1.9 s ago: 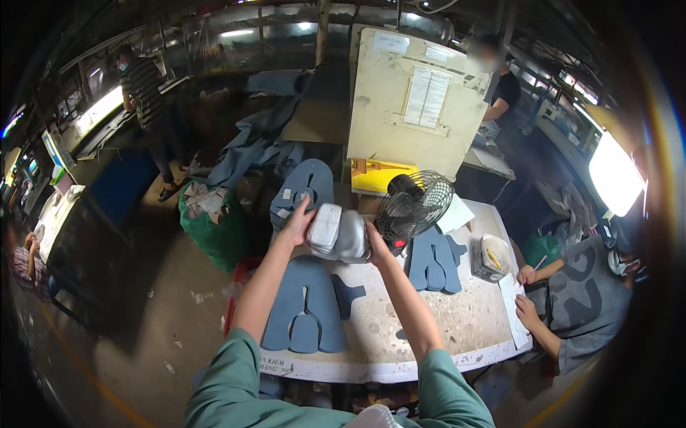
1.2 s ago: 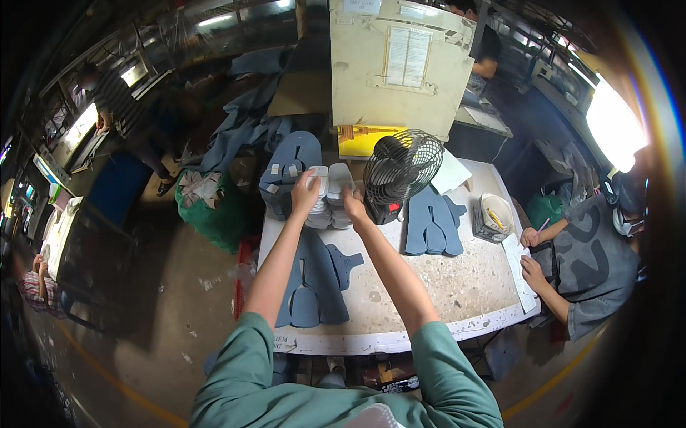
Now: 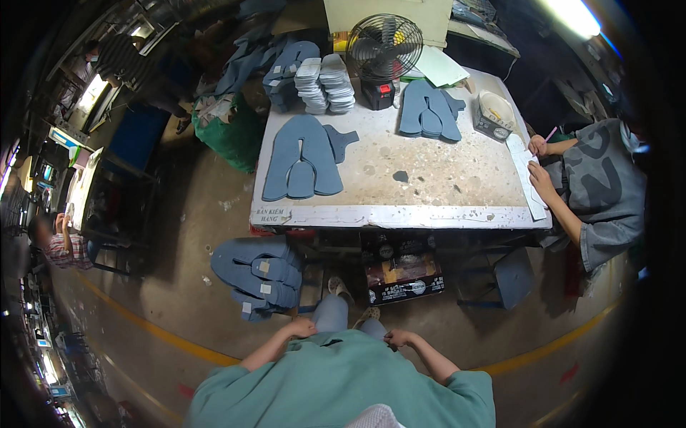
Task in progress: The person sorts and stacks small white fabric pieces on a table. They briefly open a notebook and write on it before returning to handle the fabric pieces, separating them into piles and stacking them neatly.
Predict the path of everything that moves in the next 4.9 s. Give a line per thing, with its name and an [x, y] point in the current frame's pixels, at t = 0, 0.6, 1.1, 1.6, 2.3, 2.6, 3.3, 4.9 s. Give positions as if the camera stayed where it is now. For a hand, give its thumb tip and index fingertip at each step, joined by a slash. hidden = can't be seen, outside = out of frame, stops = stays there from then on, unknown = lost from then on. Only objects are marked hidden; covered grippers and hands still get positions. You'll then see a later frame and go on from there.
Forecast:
yellow notebook: [343, 42] [343, 42] [343, 42] [343, 42] [343, 42] [343, 42] [343, 42] [295, 145]
left hand: [316, 332]/[310, 334] [307, 326]/[306, 323] [361, 270]/[362, 274] [379, 241]/[375, 245] [331, 264]/[332, 265] [287, 136]/[285, 131] [313, 51]/[314, 53] [215, 199]/[215, 188]
right hand: [382, 343]/[383, 346] [371, 272]/[372, 277] [414, 103]/[419, 95] [408, 90]/[406, 85] [373, 135]/[375, 130] [371, 154]/[372, 150] [368, 157]/[366, 153] [384, 122]/[368, 137]

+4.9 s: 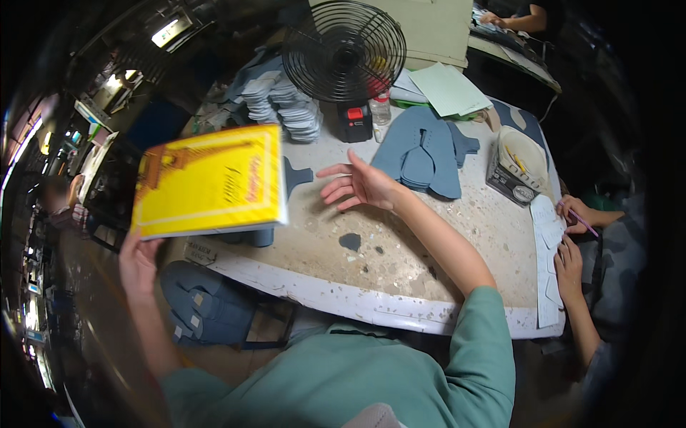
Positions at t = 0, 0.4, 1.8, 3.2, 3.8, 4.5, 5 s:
yellow notebook: [211, 181] [368, 260] [340, 236] [353, 245] [347, 250] stops
blue ballpoint pen: hidden hidden [371, 258] hidden [466, 233] [478, 249] [475, 263]
dark red pen: hidden hidden [349, 264] [411, 222] [428, 216] stops
yellowish ruler strip: hidden hidden [346, 256] [436, 193] [448, 197] [462, 210] [453, 206]
left hand: [131, 227]/[138, 214] [299, 305]/[298, 304] [292, 261]/[290, 278] [390, 288]/[388, 249] [382, 291]/[383, 254] unknown
right hand: [344, 160]/[324, 178] [409, 215]/[403, 201] [389, 255]/[369, 238] [432, 215]/[435, 217] [468, 221]/[468, 214] [486, 239]/[487, 227] [475, 267]/[479, 259]

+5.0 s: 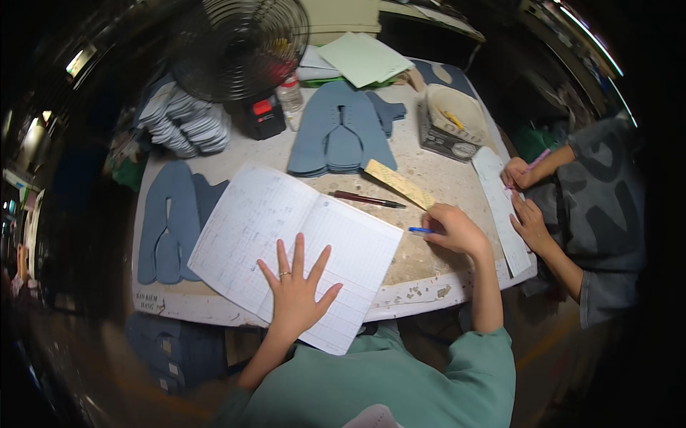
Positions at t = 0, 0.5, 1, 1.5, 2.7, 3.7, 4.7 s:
blue ballpoint pen: [429, 231] [465, 204] [427, 197] [322, 175] stops
left hand: [337, 288]/[327, 250] [344, 285]/[332, 247] [338, 268]/[332, 227] [344, 250]/[334, 214] [343, 255]/[332, 218] stops
right hand: [429, 236]/[431, 227] [470, 188]/[461, 208] [407, 178]/[384, 204] [284, 190]/[304, 192] [288, 186]/[307, 192] [293, 187]/[308, 192] [296, 188]/[307, 192]

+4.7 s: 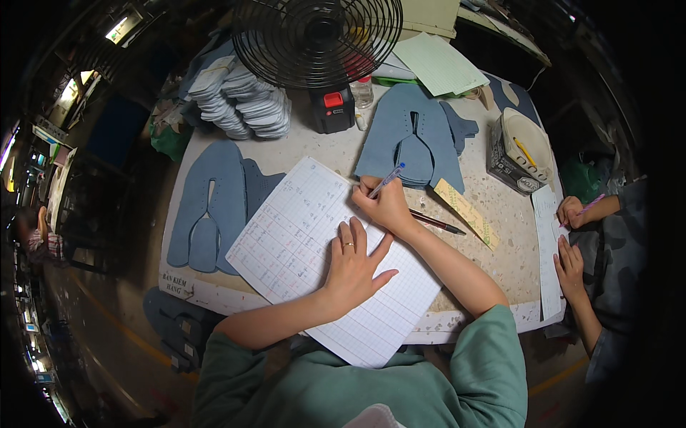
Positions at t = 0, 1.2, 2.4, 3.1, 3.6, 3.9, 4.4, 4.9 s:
yellow notebook: [330, 259] [339, 260] [332, 253] [390, 292] [376, 299] [430, 253] [491, 24] [378, 1]
blue ballpoint pen: [382, 184] [469, 200] [349, 262] hidden hidden hidden hidden hidden
dark red pen: [436, 223] [436, 223] [407, 216] hidden hidden hidden hidden hidden
yellowish ruler strip: [465, 213] [451, 209] [337, 251] hidden hidden hidden hidden hidden
left hand: [391, 271]/[388, 233] [244, 283]/[258, 290] [216, 277]/[232, 285] [355, 334]/[358, 328] [323, 304]/[327, 304] [289, 292]/[299, 296] [356, 310]/[351, 315] [354, 312]/[348, 318]
right hand: [356, 193]/[367, 198] [468, 215]/[476, 205] [420, 225]/[410, 212] [456, 223]/[449, 223] [424, 255]/[414, 245] [505, 211]/[492, 193] [548, 63]/[538, 58] [428, 14]/[422, 18]

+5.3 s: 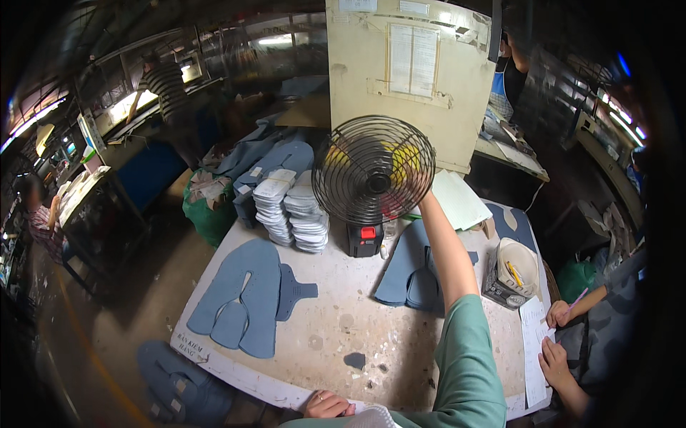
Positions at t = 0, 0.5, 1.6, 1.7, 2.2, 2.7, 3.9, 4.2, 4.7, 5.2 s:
yellow notebook: [377, 163] [396, 176] stops
small bundle of white fabric pieces: hidden hidden [304, 197] [304, 197] [293, 205] [364, 352] [388, 389] [386, 373] [371, 371] [375, 371]
white fabric piece: hidden hidden hidden hidden hidden hidden hidden hidden [399, 352] [416, 331]
left hand: [352, 405]/[346, 407] [359, 404]/[357, 403] [317, 215]/[297, 181] [318, 213]/[299, 180] [306, 216]/[289, 192] [362, 384]/[334, 353] [381, 389]/[391, 374] [351, 369]/[381, 358] [359, 373]/[367, 357] [372, 382]/[362, 354]
right hand: [409, 160]/[406, 161] [440, 243]/[432, 240] [388, 327]/[383, 324] [388, 327]/[383, 324] [388, 328]/[383, 325] [366, 352]/[366, 312] [440, 332]/[430, 301] [405, 383]/[402, 349] [426, 352]/[418, 346] [412, 357]/[408, 349]

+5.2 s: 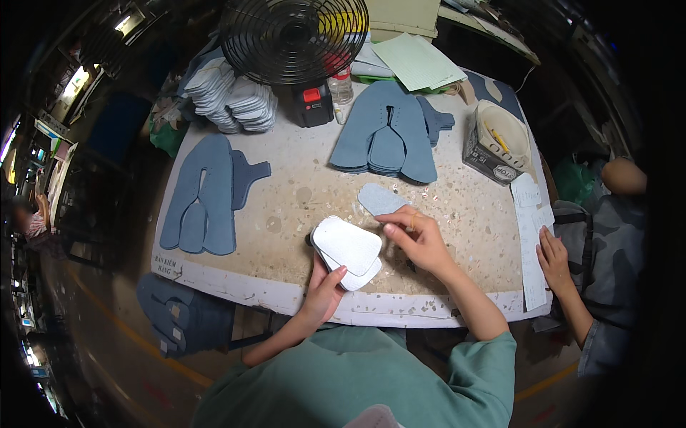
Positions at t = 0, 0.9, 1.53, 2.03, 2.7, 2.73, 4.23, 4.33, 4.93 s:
white fabric piece: [348, 245] [369, 230] [384, 193] hidden hidden hidden hidden hidden hidden
white fabric piece: hidden [344, 254] [374, 214] [380, 200] hidden hidden hidden hidden hidden
white fabric piece: hidden hidden [348, 251] [356, 247] [380, 199] [380, 199] hidden hidden hidden
white fabric piece: hidden hidden hidden hidden hidden hidden [345, 252] [346, 251] [379, 201]
right hand: [383, 233]/[378, 224] [387, 236]/[383, 220] [396, 224]/[392, 213] [372, 252]/[370, 232] [380, 235]/[373, 232] [380, 238]/[372, 237] [384, 219]/[383, 210] [381, 217]/[383, 208] [399, 202]/[402, 202]

